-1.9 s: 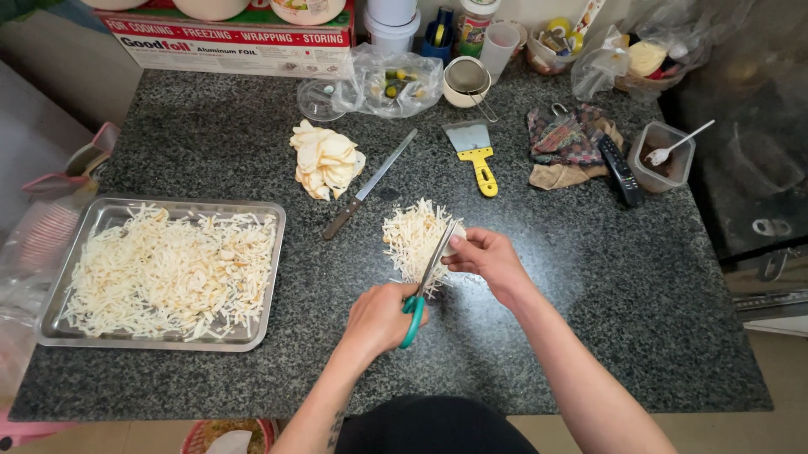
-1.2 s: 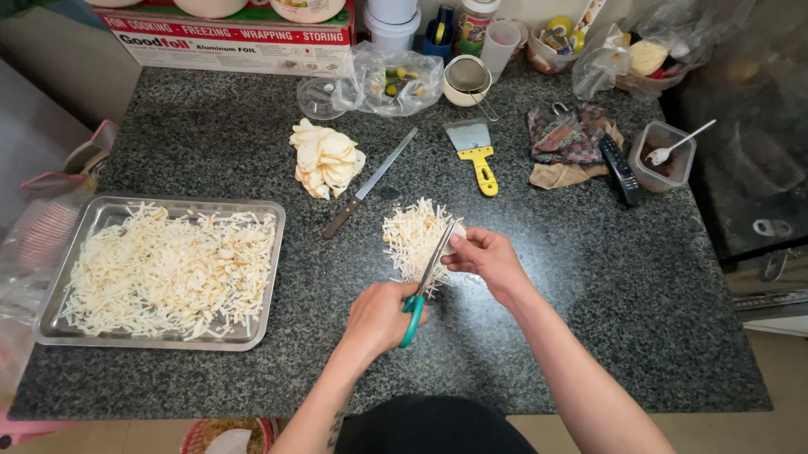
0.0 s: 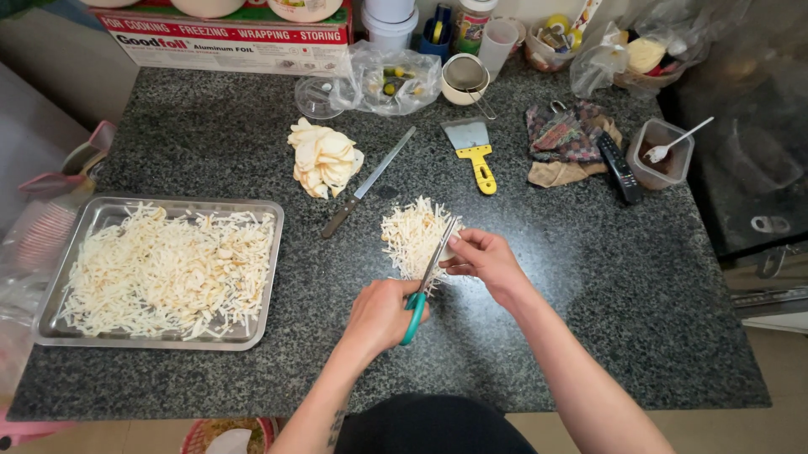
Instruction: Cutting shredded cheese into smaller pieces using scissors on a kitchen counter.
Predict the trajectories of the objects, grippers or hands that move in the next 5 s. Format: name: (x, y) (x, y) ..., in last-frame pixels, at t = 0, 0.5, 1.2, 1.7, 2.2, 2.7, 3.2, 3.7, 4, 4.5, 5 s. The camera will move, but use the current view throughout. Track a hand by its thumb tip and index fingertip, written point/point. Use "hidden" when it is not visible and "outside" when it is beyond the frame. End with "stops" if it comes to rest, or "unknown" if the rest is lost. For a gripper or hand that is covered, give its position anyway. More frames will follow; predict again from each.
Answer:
teal-handled scissors: (424, 282) (415, 280) (421, 286) (422, 285) (424, 284) (420, 283) (401, 276) (404, 276) (416, 280) (422, 282) (422, 283)
thin white cheese slice: (452, 240) (450, 237) (451, 238) (453, 237) (453, 239) (450, 240) (489, 219) (472, 219) (466, 224) (458, 229) (459, 230)
left hand: (427, 312)/(425, 314) (421, 307)/(419, 289) (424, 315)/(419, 311) (424, 315)/(421, 310) (427, 314)/(423, 314) (424, 309)/(423, 300) (406, 302)/(403, 293) (414, 302)/(409, 284) (424, 305)/(418, 281) (429, 309)/(423, 284) (427, 308)/(425, 299)
right hand: (451, 240)/(449, 243) (457, 234)/(454, 238) (454, 235)/(452, 237) (456, 235)/(454, 237) (453, 238)/(451, 241) (455, 239)/(453, 242) (483, 223)/(488, 216) (473, 221)/(476, 216) (464, 227)/(465, 227) (455, 234)/(455, 236) (452, 235)/(453, 239)

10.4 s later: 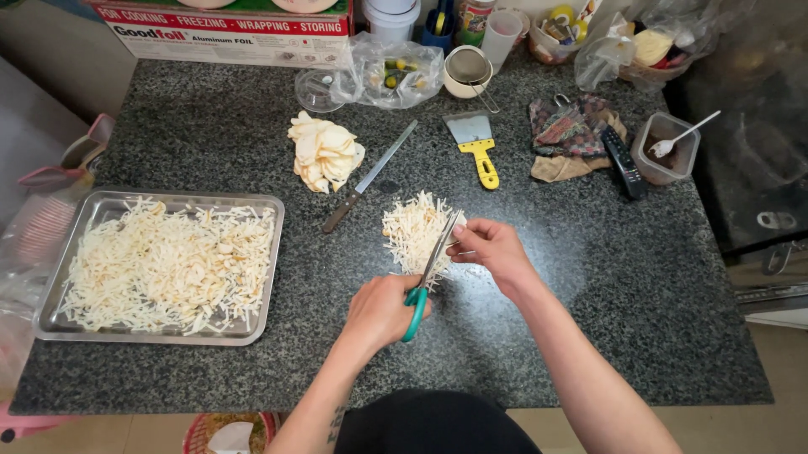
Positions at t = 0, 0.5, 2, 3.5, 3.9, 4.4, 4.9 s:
left hand: (427, 305)/(423, 307) (429, 305)/(425, 307) (431, 299)/(431, 291) (427, 296)/(423, 297) (430, 303)/(426, 283) (429, 305)/(425, 293) (427, 304)/(421, 292)

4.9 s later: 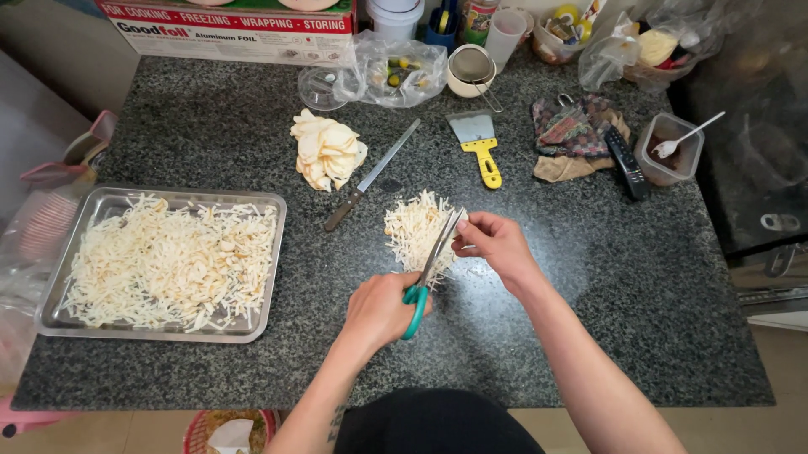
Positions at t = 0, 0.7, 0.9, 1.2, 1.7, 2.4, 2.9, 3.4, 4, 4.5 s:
left hand: (429, 303)/(423, 290) (427, 307)/(427, 303) (431, 305)/(428, 304) (431, 299)/(426, 294) (429, 304)/(427, 293) (431, 304)/(426, 307) (431, 303)/(426, 279) (432, 304)/(431, 287) (432, 303)/(430, 294) (433, 304)/(432, 297)

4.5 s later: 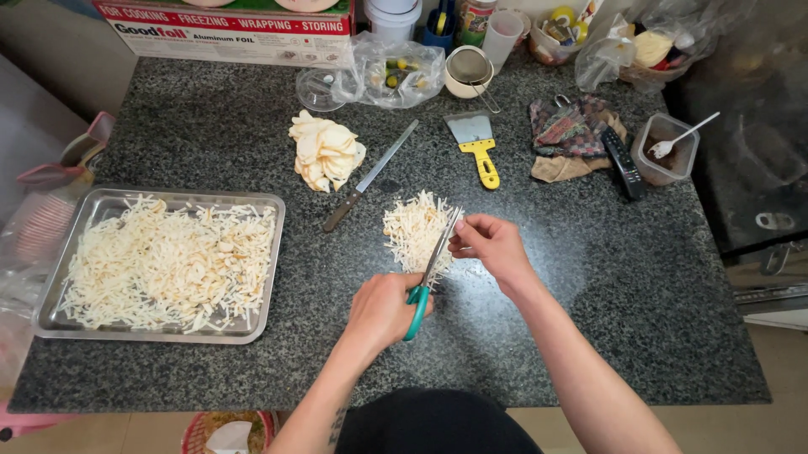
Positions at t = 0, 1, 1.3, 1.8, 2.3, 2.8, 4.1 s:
left hand: (431, 304)/(430, 297) (433, 304)/(430, 286) (432, 302)/(429, 286) (431, 303)/(429, 298) (435, 303)/(432, 303) (432, 304)/(426, 279) (431, 302)/(428, 283)

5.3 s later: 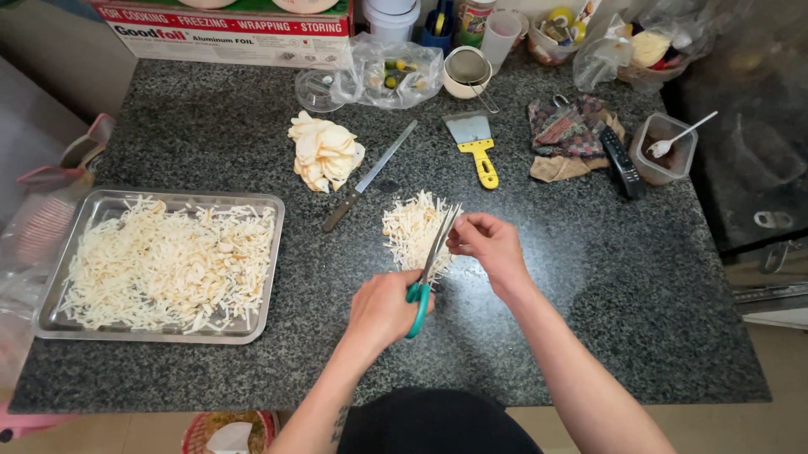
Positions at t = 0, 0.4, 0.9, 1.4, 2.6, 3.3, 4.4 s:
left hand: (430, 302)/(427, 287) (432, 300)/(427, 291) (434, 300)/(429, 303) (429, 296)/(424, 282) (431, 299)/(429, 301) (432, 300)/(428, 292) (431, 301)/(426, 283)

